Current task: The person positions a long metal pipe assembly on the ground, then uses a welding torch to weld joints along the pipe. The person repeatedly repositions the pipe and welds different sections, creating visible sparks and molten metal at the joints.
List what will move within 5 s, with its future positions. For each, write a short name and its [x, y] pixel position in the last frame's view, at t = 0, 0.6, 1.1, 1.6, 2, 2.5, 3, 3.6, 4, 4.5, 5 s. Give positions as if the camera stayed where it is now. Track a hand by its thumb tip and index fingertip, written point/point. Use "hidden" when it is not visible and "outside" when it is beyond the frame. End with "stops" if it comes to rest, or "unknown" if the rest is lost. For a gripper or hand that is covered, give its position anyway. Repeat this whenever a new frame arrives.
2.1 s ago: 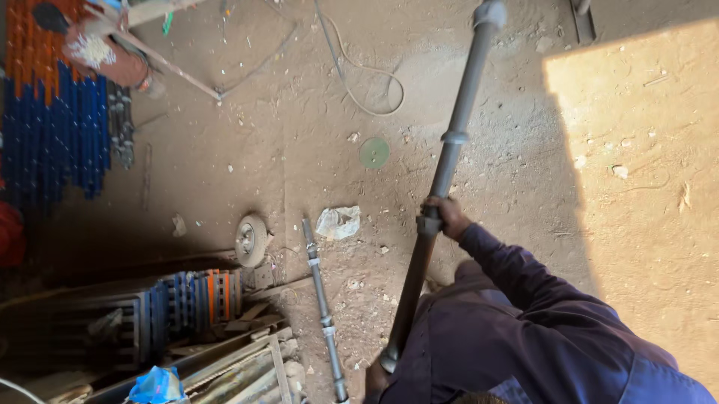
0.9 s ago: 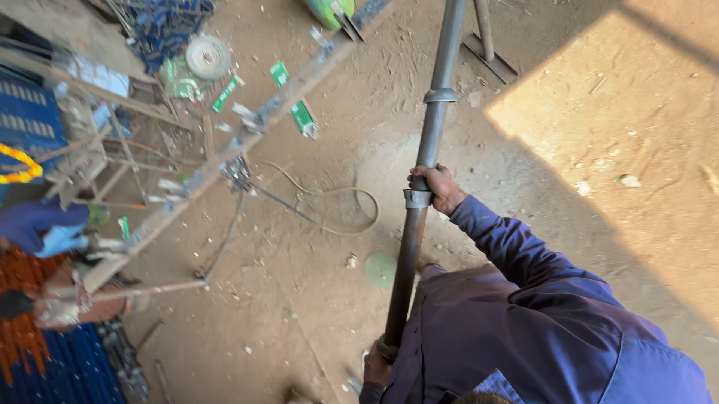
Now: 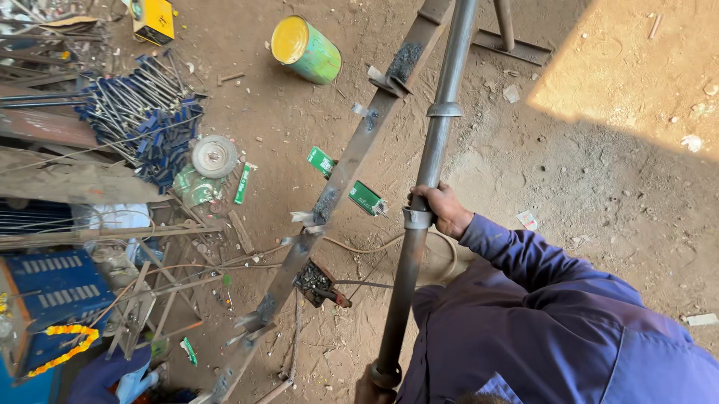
long steel pipe with collars: [425, 191] [368, 186] [348, 192] [335, 191] [341, 182] [345, 191] [308, 270] [284, 279] [288, 278] [300, 270] [307, 274]
left hand: [386, 386]/[386, 361] [313, 334]/[321, 310] [288, 316]/[293, 306] [283, 304]/[288, 291] [280, 306]/[285, 294] [267, 302]/[274, 282] [289, 302]/[286, 278] [295, 290]/[285, 266] [302, 284]/[291, 265] [299, 284]/[289, 262] [309, 285]/[294, 260]
right hand: [414, 188]/[417, 186] [366, 157]/[373, 156] [358, 172]/[371, 162] [382, 86]/[421, 80] [385, 63]/[412, 74] unknown

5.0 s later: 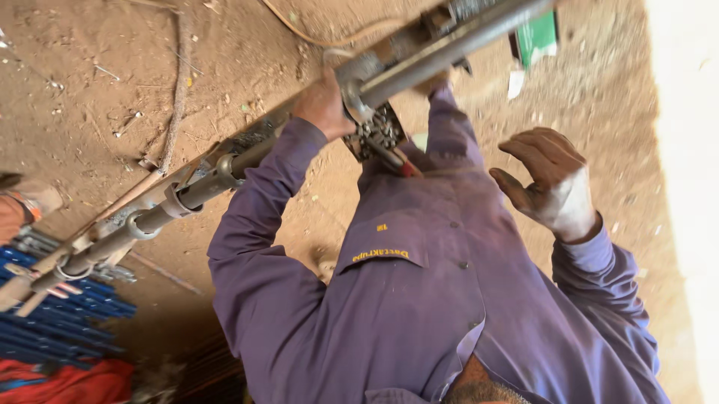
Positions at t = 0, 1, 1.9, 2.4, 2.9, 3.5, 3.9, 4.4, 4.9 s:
long steel pipe with collars: [348, 103] [256, 142] [269, 141] [246, 153] [287, 108] [310, 96] [309, 103] [309, 101] [259, 132]
left hand: [352, 124]/[321, 66] [335, 109]/[311, 61] [290, 151]/[252, 116] [252, 166]/[217, 139] [235, 161]/[197, 127] [215, 170]/[174, 122] [217, 177]/[158, 128] [220, 158]/[191, 114] [225, 167]/[192, 135]
right hand: [492, 170]/[505, 148] [449, 203]/[453, 189] [394, 211]/[398, 192] [356, 144]/[353, 112] [351, 83]/[335, 54] [354, 88]/[334, 52] [442, 32]/outside [479, 30]/outside [405, 118]/[417, 84]

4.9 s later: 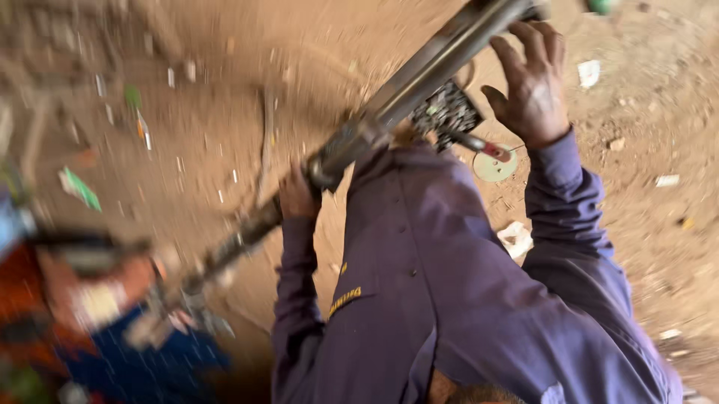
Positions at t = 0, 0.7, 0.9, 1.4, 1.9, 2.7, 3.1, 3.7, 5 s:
long steel pipe with collars: [343, 148] [335, 155] [340, 151] [322, 165] [319, 170] [313, 174] [351, 133] [351, 108] [356, 18]
left hand: [316, 185]/[290, 157] [316, 202]/[282, 185] [314, 219]/[276, 212] [302, 228]/[264, 225] [283, 223]/[264, 218] [212, 272]/[202, 269] [189, 273]/[201, 273] [195, 229]/[202, 229] [328, 233]/[322, 229]
right hand: [486, 90]/[495, 46] [419, 92]/[404, 82] [480, 53]/[463, 38] [399, 141]/[384, 120] [323, 190]/[308, 173] [296, 204]/[276, 187] [311, 191]/[309, 169] [342, 133]/[353, 145] [411, 240]/[424, 218]

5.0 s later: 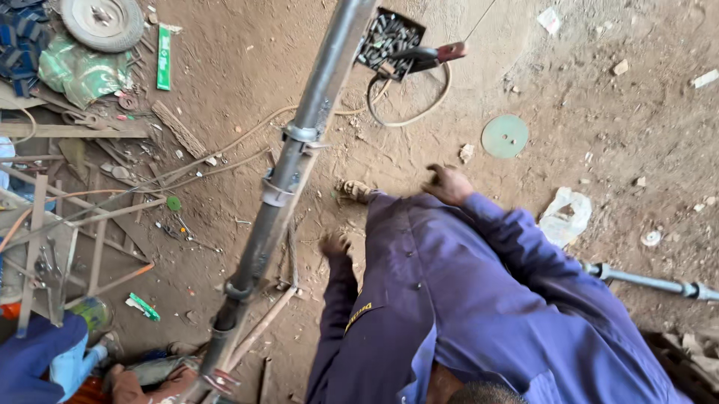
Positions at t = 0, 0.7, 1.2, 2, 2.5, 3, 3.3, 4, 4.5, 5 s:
red and black welding electrode holder with cable: [434, 56] [434, 56] [421, 71] [489, 40] outside outside outside hidden outside outside
left hand: [340, 218]/[334, 218] [400, 64]/[402, 48] [397, 80]/[403, 65] [465, 66]/[458, 55] outside outside outside outside unknown
right hand: [418, 185]/[425, 164] [498, 157]/[513, 138] [546, 71]/[561, 55] [599, 16]/outside outside outside outside unknown

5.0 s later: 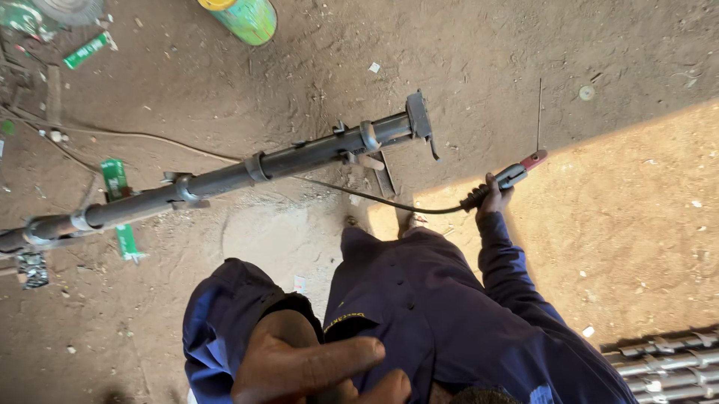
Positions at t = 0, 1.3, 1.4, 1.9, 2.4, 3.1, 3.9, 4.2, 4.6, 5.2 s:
long steel pipe with collars: [219, 181] [231, 184] [232, 185] [217, 186] [210, 187] [211, 190] [202, 191] [195, 191] [194, 191] [207, 184]
red and black welding electrode holder with cable: [506, 180] [609, 249] [620, 256] [517, 215] [520, 239] [429, 250] [436, 234] [436, 231] [436, 230] [440, 238]
left hand: [339, 343]/[366, 340] [310, 185]/[290, 160] [322, 182]/[303, 157] [359, 165]/[347, 130] [373, 167]/[357, 123] [365, 158]/[361, 122] [367, 152]/[365, 114] [363, 149]/[360, 112] stops

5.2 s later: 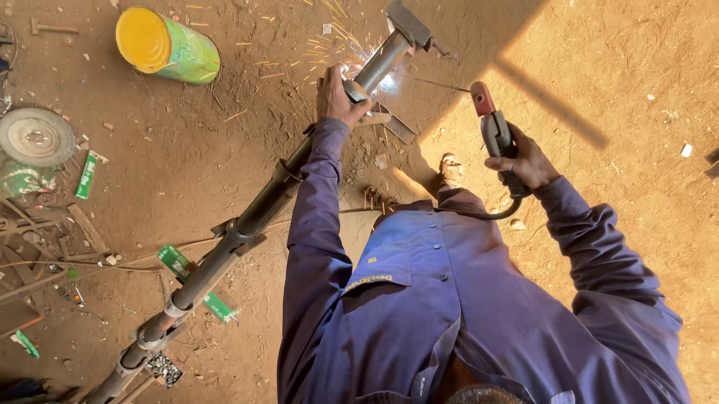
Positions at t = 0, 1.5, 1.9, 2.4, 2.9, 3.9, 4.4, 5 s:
long steel pipe with collars: [253, 219] [253, 220] [254, 220] [258, 211] [266, 201] [269, 194] stops
red and black welding electrode holder with cable: [495, 132] [485, 169] [484, 169] [487, 159] [488, 149] [490, 149] [490, 146] [529, 155]
left hand: [368, 98]/[342, 60] [360, 101]/[339, 66] [363, 99]/[341, 64] [364, 94]/[342, 62] [365, 90]/[345, 59] [363, 85]/[346, 54] [365, 83]/[347, 53] [374, 86]/[353, 56]
right hand: [487, 163]/[497, 125] [480, 217]/[498, 155] [479, 215]/[497, 153] [482, 201]/[500, 144] [484, 194]/[501, 138] [481, 193]/[501, 134] [482, 190]/[501, 132] [508, 198]/[537, 144]

